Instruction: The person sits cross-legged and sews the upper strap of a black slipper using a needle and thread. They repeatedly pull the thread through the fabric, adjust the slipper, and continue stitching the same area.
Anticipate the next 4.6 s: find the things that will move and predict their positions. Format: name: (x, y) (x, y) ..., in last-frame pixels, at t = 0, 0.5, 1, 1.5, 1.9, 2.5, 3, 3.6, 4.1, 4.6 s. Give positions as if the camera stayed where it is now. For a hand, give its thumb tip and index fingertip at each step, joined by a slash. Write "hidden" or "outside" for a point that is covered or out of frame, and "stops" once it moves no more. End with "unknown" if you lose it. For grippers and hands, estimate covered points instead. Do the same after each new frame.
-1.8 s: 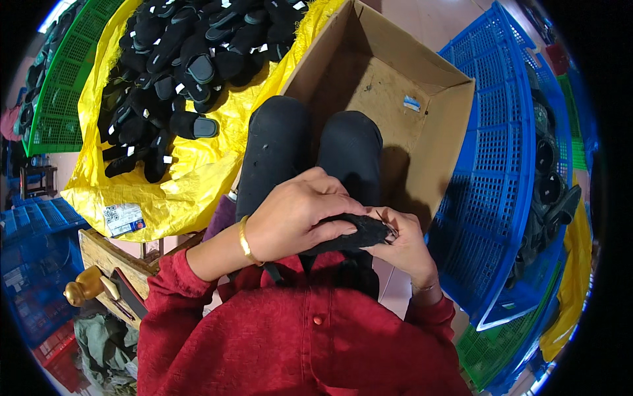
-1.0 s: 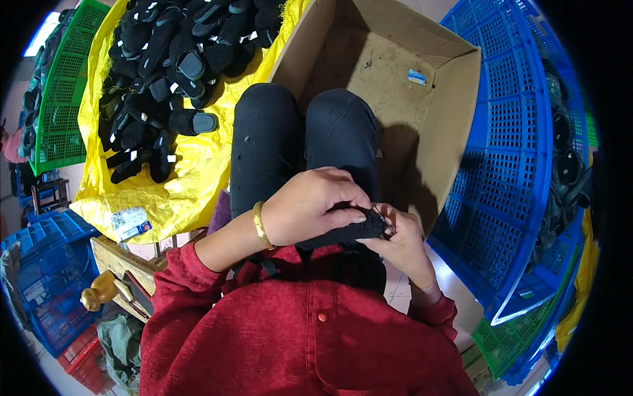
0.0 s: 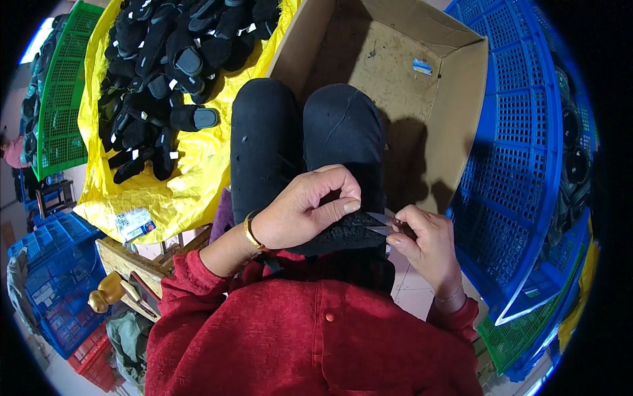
black fuzzy slipper: (338, 236) (338, 236) (329, 252) (307, 260) (298, 260) (306, 232) (287, 231) (283, 231) (286, 233) (289, 230)
red-handled thread snips: (390, 225) (407, 207) (381, 246) (377, 243) (376, 245) (376, 241) (371, 241) (359, 240) (370, 234) (371, 233)
left hand: (357, 208)/(351, 204) (337, 200)/(338, 199) (338, 253)/(343, 238) (322, 252)/(324, 244) (318, 250)/(320, 243) (313, 270)/(312, 245) (309, 266)/(309, 252) (297, 262)/(302, 243) (296, 269)/(304, 249) (302, 263)/(310, 240)
right hand: (380, 239)/(401, 227) (388, 224)/(399, 213) (357, 258)/(363, 229) (350, 256)/(354, 227) (346, 254)/(350, 228) (347, 249)/(353, 221) (344, 250)/(350, 222) (335, 248)/(342, 223) (343, 253)/(349, 217) (340, 249)/(351, 218)

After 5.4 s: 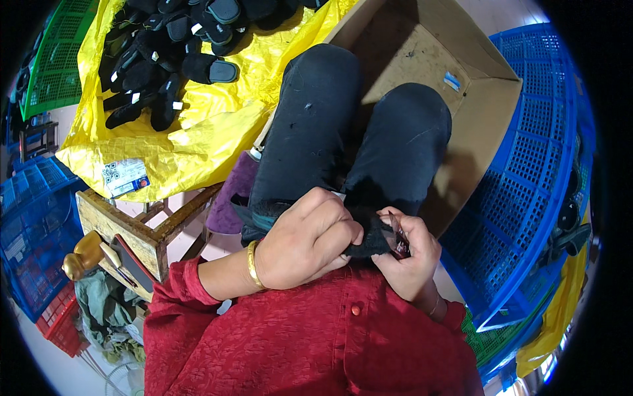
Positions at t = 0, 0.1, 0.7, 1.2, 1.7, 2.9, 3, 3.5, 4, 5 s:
black fuzzy slipper: (356, 226) (354, 221) (336, 224) (337, 226) (347, 223) (348, 226) (347, 226) (349, 226) (349, 226) (354, 227)
red-handled thread snips: (399, 238) (403, 234) (397, 223) (388, 219) (390, 208) (393, 213) (388, 217) (386, 213) (389, 207) (405, 203)
left hand: (344, 251)/(355, 235) (344, 251)/(358, 235) (359, 253)/(373, 246) (358, 250)/(372, 243) (353, 253)/(374, 243) (354, 260)/(371, 247) (354, 259)/(371, 247) (353, 258)/(372, 245) (352, 259)/(374, 243) (351, 253)/(364, 240)
right hand: (369, 246)/(387, 221) (372, 247)/(388, 219) (392, 235)/(394, 220) (390, 235)/(395, 223) (385, 227)/(391, 225) (381, 240)/(389, 235) (382, 241)/(387, 233) (382, 234)/(388, 230) (382, 233)/(388, 232) (391, 222)/(390, 218)

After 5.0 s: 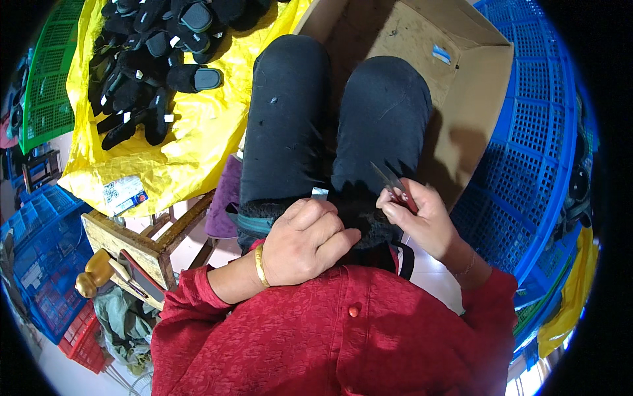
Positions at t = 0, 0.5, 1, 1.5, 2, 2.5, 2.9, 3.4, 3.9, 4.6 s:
black fuzzy slipper: (341, 220) (334, 222) (330, 224) (337, 218) (339, 213) (342, 206) (323, 176) (329, 162) (328, 165) (352, 193)
red-handled thread snips: (396, 188) (399, 210) (406, 213) (403, 199) (398, 192) (396, 176) (403, 152) (392, 140) (377, 145) (424, 170)
left hand: (342, 247)/(353, 233) (334, 250)/(336, 242) (327, 249)/(322, 216) (325, 227)/(330, 208) (334, 223)/(340, 199) (335, 233)/(343, 191) (313, 181)/(315, 148) (307, 118)/(341, 119) (347, 162)/(361, 128) (358, 208)/(352, 161)
right hand: (382, 210)/(382, 206) (377, 243)/(380, 209) (383, 242)/(383, 210) (394, 229)/(383, 196) (371, 223)/(378, 176) (375, 198)/(378, 177) (376, 176)/(372, 145) (355, 174)/(366, 143) (337, 172)/(352, 155) (396, 192)/(400, 155)

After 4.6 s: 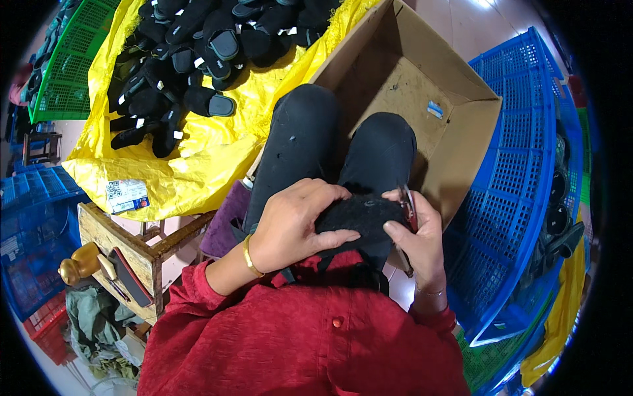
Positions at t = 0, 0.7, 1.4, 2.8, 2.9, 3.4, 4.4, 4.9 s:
black fuzzy slipper: (346, 223) (338, 238) (299, 203) (308, 189) (309, 192) (304, 194) (281, 210) (260, 220)
red-handled thread snips: (408, 208) (390, 229) (376, 235) hidden hidden hidden hidden hidden
left hand: (351, 236)/(349, 196) (339, 258)/(353, 245) (297, 228)/(281, 195) (151, 326)/(155, 320) outside (108, 275)/(106, 274) (115, 277)/(108, 264) (281, 211)/(291, 201)
right hand: (383, 225)/(388, 195) (374, 239)/(369, 218) (365, 244)/(378, 227) (328, 170)/(322, 153) (312, 169)/(303, 156) (306, 165)/(293, 156) (275, 194)/(258, 183) (329, 213)/(319, 206)

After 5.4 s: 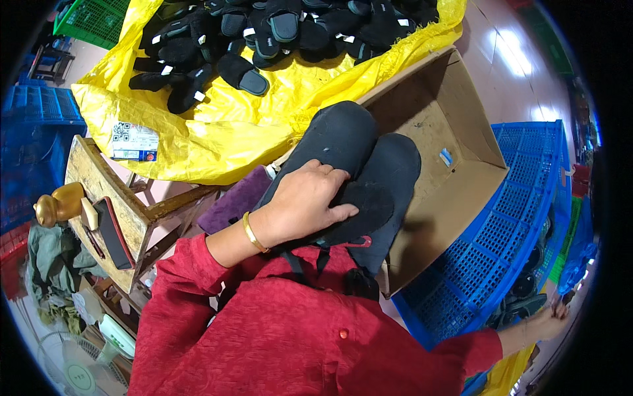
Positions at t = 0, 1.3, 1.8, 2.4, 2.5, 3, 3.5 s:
sewing needle with thread: (560, 305) (361, 230) stops
right hand: (566, 302)/(563, 303) (367, 242)/(366, 239) (360, 235)/(361, 234) stops

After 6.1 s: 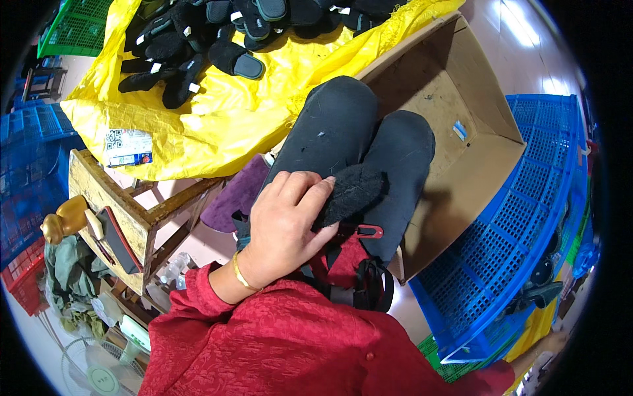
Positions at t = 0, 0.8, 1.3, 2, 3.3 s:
black fuzzy slipper: (331, 198) (337, 207) (339, 206) stops
left hand: (329, 225)/(333, 184) (328, 233)/(337, 190) (330, 233)/(339, 191) (332, 233)/(342, 194) (336, 237)/(343, 198)

